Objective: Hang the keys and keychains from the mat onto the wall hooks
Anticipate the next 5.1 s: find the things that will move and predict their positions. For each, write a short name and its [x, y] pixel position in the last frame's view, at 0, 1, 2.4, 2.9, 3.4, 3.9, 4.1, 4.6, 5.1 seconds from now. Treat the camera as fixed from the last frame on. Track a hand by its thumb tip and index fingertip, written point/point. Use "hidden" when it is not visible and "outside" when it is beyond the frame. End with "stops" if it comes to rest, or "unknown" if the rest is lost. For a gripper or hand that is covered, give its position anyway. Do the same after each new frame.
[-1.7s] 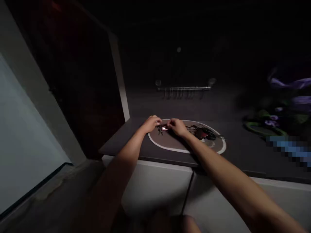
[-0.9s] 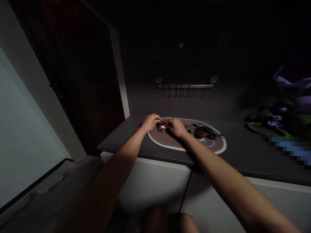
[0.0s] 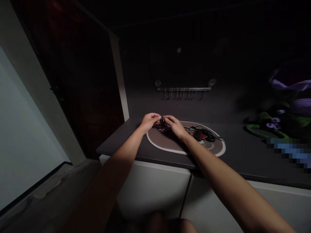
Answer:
keychain with brown fob: [160, 124] [163, 119] [160, 103] [161, 105] stops
keychain with pink loop: [164, 129] [164, 129] [164, 129] [164, 129] [164, 129] [164, 129] [164, 129] [172, 131] [172, 129]
left hand: [162, 116]/[160, 116] [164, 109]/[164, 110] [156, 111]/[157, 114] [156, 111]/[157, 114] [157, 112]/[158, 114] [166, 119]/[167, 118] [171, 122]/[171, 121] [174, 128]/[173, 130] [172, 122]/[172, 126]
right hand: [165, 119]/[162, 118] [165, 111]/[167, 113] [166, 96]/[166, 97] [165, 99]/[165, 100] [165, 103]/[167, 106] [173, 117]/[173, 116] [179, 123]/[177, 122] [182, 129]/[179, 129] [180, 128]/[179, 127]

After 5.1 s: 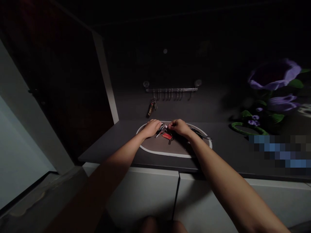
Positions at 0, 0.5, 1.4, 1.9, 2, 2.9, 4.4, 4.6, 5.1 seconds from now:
keychain with pink loop: [160, 130] [156, 124] [164, 120] [163, 131] [160, 130] [160, 127] [153, 106] [154, 107] [156, 107]
left hand: [161, 123]/[162, 127] [161, 116]/[162, 119] [159, 119]/[161, 117] [164, 120]/[164, 120] [164, 121]/[164, 122] [161, 117]/[160, 117] [148, 113]/[151, 114] [148, 113]/[151, 115] [156, 122]/[158, 122]
right hand: [169, 128]/[168, 128] [163, 120]/[163, 121] [165, 116]/[166, 117] [164, 118]/[163, 117] [163, 119]/[163, 117] [163, 117]/[163, 118] [158, 98]/[158, 100] [160, 100]/[160, 101] [161, 110]/[162, 109]

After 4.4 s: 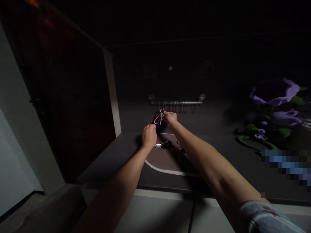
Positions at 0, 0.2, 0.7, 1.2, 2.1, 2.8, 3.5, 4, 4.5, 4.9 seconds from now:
black-headed keys on ring: [166, 145] [166, 145] [166, 145] [166, 145] [166, 146] [166, 144] [169, 139] [170, 121] [167, 114] [166, 115]
left hand: [154, 126]/[157, 128] [154, 126]/[157, 128] [162, 135]/[164, 135] [166, 146]/[167, 145] [165, 138]/[165, 140] [163, 135]/[164, 136] [166, 132]/[166, 133] [161, 130]/[161, 133] [159, 130]/[158, 133] [159, 130]/[158, 133]
right hand: [163, 111]/[164, 113] [165, 113]/[165, 113] [167, 123]/[168, 122] [171, 144]/[170, 144] [170, 145]/[168, 144] [167, 138]/[167, 137] [170, 134]/[171, 135] [170, 116]/[171, 118] [168, 109]/[167, 110] [167, 109]/[167, 110]

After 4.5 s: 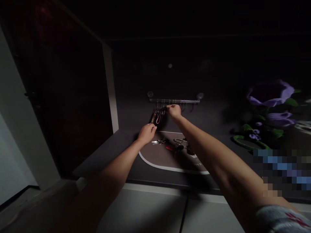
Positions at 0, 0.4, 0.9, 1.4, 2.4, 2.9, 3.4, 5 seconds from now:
bunch of silver keys: [155, 142] [155, 142] [155, 142] [155, 142] [159, 141] [159, 137] [160, 134] [168, 114]
left hand: [156, 127]/[156, 130] [156, 127]/[155, 130] [156, 128]/[156, 131] [158, 136]/[159, 135] [160, 138]/[160, 140] [159, 133]/[159, 134] [160, 129]/[160, 130] [160, 130]/[161, 132]
right hand: [166, 107]/[165, 108] [166, 107]/[165, 108] [166, 110]/[166, 111] [165, 131]/[164, 131] [167, 142]/[162, 141] [165, 139]/[161, 138] [162, 132]/[163, 132] [170, 111]/[170, 109]

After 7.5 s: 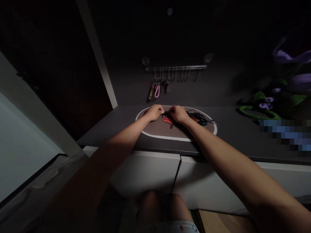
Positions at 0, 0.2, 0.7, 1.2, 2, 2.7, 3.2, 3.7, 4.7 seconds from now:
small dark key set: [166, 114] [166, 113] [164, 110] [164, 105] [168, 103] hidden hidden [172, 83] [172, 83]
left hand: [164, 112]/[163, 113] [163, 109]/[163, 110] [164, 103]/[163, 104] [164, 100]/[163, 102] [166, 101]/[165, 101] [162, 104]/[164, 106] [161, 103]/[162, 106] [161, 106]/[162, 107] [163, 110]/[164, 111]
right hand: [171, 113]/[168, 113] [169, 112]/[167, 111] [166, 106]/[165, 106] [167, 103]/[166, 103] [170, 98]/[171, 100] unknown

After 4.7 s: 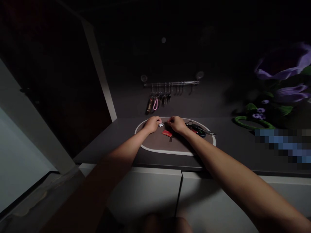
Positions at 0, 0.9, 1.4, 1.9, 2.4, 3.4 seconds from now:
small silver key on ring: [161, 124] [161, 119] [163, 118] [171, 108] [172, 95] [173, 100]
left hand: [161, 122]/[162, 123] [161, 114]/[161, 114] [165, 113]/[163, 113] [164, 116]/[165, 118] stops
right hand: [168, 122]/[167, 123] [162, 117]/[163, 116] [163, 115]/[165, 115] [171, 103]/[173, 105] [175, 91]/[175, 91] [173, 97]/[173, 98]

